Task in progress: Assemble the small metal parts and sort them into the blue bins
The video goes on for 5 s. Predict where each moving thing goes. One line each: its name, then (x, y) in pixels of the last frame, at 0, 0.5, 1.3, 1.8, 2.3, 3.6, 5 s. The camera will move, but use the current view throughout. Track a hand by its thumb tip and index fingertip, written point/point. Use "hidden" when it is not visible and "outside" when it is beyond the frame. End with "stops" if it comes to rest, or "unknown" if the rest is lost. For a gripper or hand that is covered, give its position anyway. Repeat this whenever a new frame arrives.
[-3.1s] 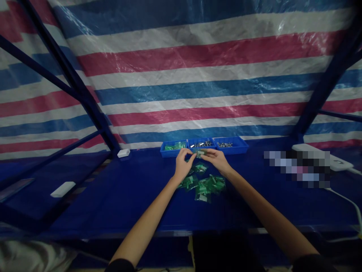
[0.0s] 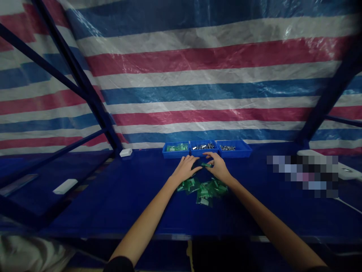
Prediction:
green bag of metal parts: (207, 165) (203, 158) (200, 154) (200, 153) (167, 145) (169, 146) (171, 148)
left hand: (202, 168)/(202, 160) (198, 160)/(197, 159) (197, 156)/(194, 157) (196, 157)/(194, 156) (163, 147)/(161, 146) (165, 147)/(164, 149) (191, 158)/(185, 162)
right hand: (207, 167)/(203, 155) (202, 161)/(202, 156) (204, 157)/(202, 153) (206, 155)/(204, 151) (204, 156)/(203, 154) (201, 160)/(199, 160) (201, 160)/(199, 160)

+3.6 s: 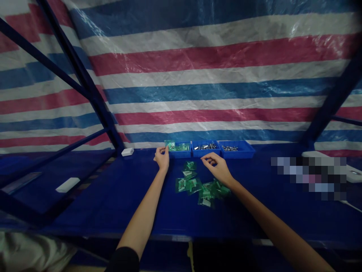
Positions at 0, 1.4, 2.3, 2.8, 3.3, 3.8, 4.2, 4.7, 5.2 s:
green bag of metal parts: (191, 165) (191, 165) (190, 158) (198, 157) (202, 155) (202, 159) (197, 151) (181, 146) (183, 147)
left hand: (167, 146)/(166, 149) (193, 158)/(187, 162) (195, 162)/(193, 154) (197, 154)/(194, 148) (201, 157)/(200, 155) (200, 159)/(200, 155) (193, 153)/(192, 154) (176, 149)/(176, 148) (178, 150)/(179, 145)
right hand: (204, 160)/(201, 160) (203, 160)/(201, 160) (203, 163)/(200, 162) (201, 161)/(202, 156) (208, 157)/(206, 155) (210, 159)/(207, 160) (206, 157)/(207, 154) (204, 159)/(204, 155) (203, 160)/(203, 157)

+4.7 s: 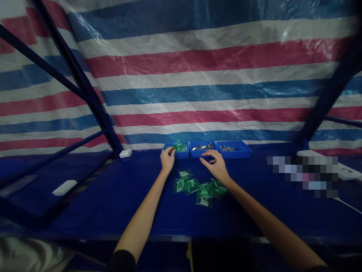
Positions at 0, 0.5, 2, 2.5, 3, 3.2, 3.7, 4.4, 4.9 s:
green bag of metal parts: (219, 188) (219, 188) (217, 186) (212, 173) (212, 161) (210, 161) (205, 159) (190, 150) (169, 148)
green bag of metal parts: (185, 174) (185, 174) hidden hidden (185, 175) (191, 171) (194, 163) stops
green bag of metal parts: (181, 185) (181, 185) (181, 185) (181, 185) (182, 183) (190, 181) (189, 187) stops
left hand: (174, 150)/(174, 149) (177, 151)/(177, 146) (196, 198)/(200, 168) (198, 184)/(194, 165) (185, 185)/(185, 171) (194, 181)/(192, 166) (204, 165)/(197, 167) (189, 152)/(186, 154) (166, 150)/(165, 149)
right hand: (202, 159)/(202, 156) (200, 160)/(201, 157) (214, 192)/(205, 180) (207, 172)/(207, 165) (208, 158)/(211, 148) (208, 156)/(210, 148) (203, 158)/(202, 151) (203, 158)/(203, 151) (202, 158)/(201, 158)

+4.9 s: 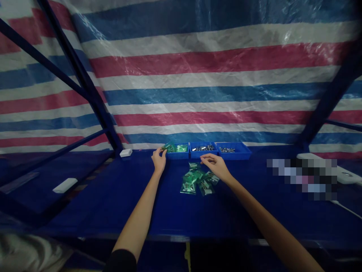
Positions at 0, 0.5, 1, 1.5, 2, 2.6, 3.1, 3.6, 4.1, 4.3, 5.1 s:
green bag of metal parts: (194, 165) (194, 165) (194, 165) (194, 166) (193, 162) (199, 159) (192, 154) (177, 149) (177, 148) hidden hidden
left hand: (166, 150)/(165, 149) (168, 150)/(163, 144) (176, 153)/(176, 151) (197, 168)/(196, 164) (194, 164)/(195, 157) (197, 161)/(198, 162) (191, 155)/(189, 153) (173, 149)/(174, 147) (179, 154)/(180, 149) (181, 155)/(182, 150) (197, 169)/(190, 169)
right hand: (202, 159)/(200, 158) (202, 161)/(200, 160) (198, 173)/(196, 166) (197, 173)/(195, 168) (199, 171)/(197, 160) (206, 161)/(205, 165) (205, 159)/(204, 159) (204, 160)/(201, 159) (204, 162)/(201, 160) (204, 163)/(201, 161) (200, 175)/(200, 169)

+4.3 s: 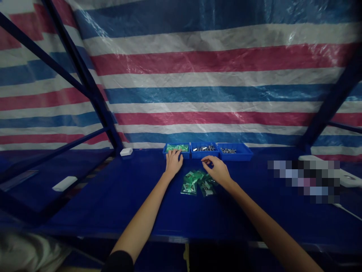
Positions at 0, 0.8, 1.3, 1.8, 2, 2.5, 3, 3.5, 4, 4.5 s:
green bag of metal parts: (195, 176) (195, 176) (198, 177) (197, 161) (198, 159) (199, 159) (170, 147) (170, 148) (174, 148) hidden
left hand: (182, 155)/(182, 150) (198, 169)/(191, 169) (198, 185)/(198, 173) (199, 163)/(196, 158) (198, 161)/(195, 157) (197, 160)/(196, 158) (167, 146)/(166, 145) (166, 150)/(164, 142) (170, 151)/(169, 143) (177, 154)/(177, 150)
right hand: (205, 163)/(202, 162) (200, 175)/(201, 170) (203, 171)/(204, 166) (204, 160)/(201, 157) (201, 165)/(200, 158) (206, 161)/(203, 159) (205, 163)/(202, 156) (205, 164)/(201, 162) (203, 167)/(200, 165) (199, 176)/(198, 166)

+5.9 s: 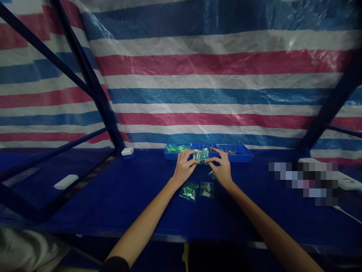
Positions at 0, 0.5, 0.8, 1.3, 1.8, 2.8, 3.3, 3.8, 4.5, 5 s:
green bag of metal parts: (201, 156) (199, 158) (183, 148) (182, 148) (183, 149) (183, 148) (184, 148) hidden hidden hidden
green bag of metal parts: (212, 175) (212, 175) (212, 175) (212, 175) (212, 175) (212, 175) (212, 175) (215, 176) (209, 165) (206, 155)
left hand: (198, 162)/(198, 164) (200, 161)/(197, 152) (182, 148)/(179, 145) (180, 151)/(180, 145) (180, 151)/(182, 146) (178, 150)/(180, 147) (184, 153)/(184, 145) (187, 156)/(187, 150) (206, 168)/(203, 166) (200, 156)/(197, 153)
right hand: (209, 161)/(206, 163) (205, 159)/(206, 157) (209, 156)/(208, 154) (208, 157)/(207, 156) (208, 157)/(206, 157) (206, 158)/(204, 158) (208, 158)/(207, 156) (208, 168)/(210, 164) (204, 170)/(205, 162) (206, 157)/(205, 151)

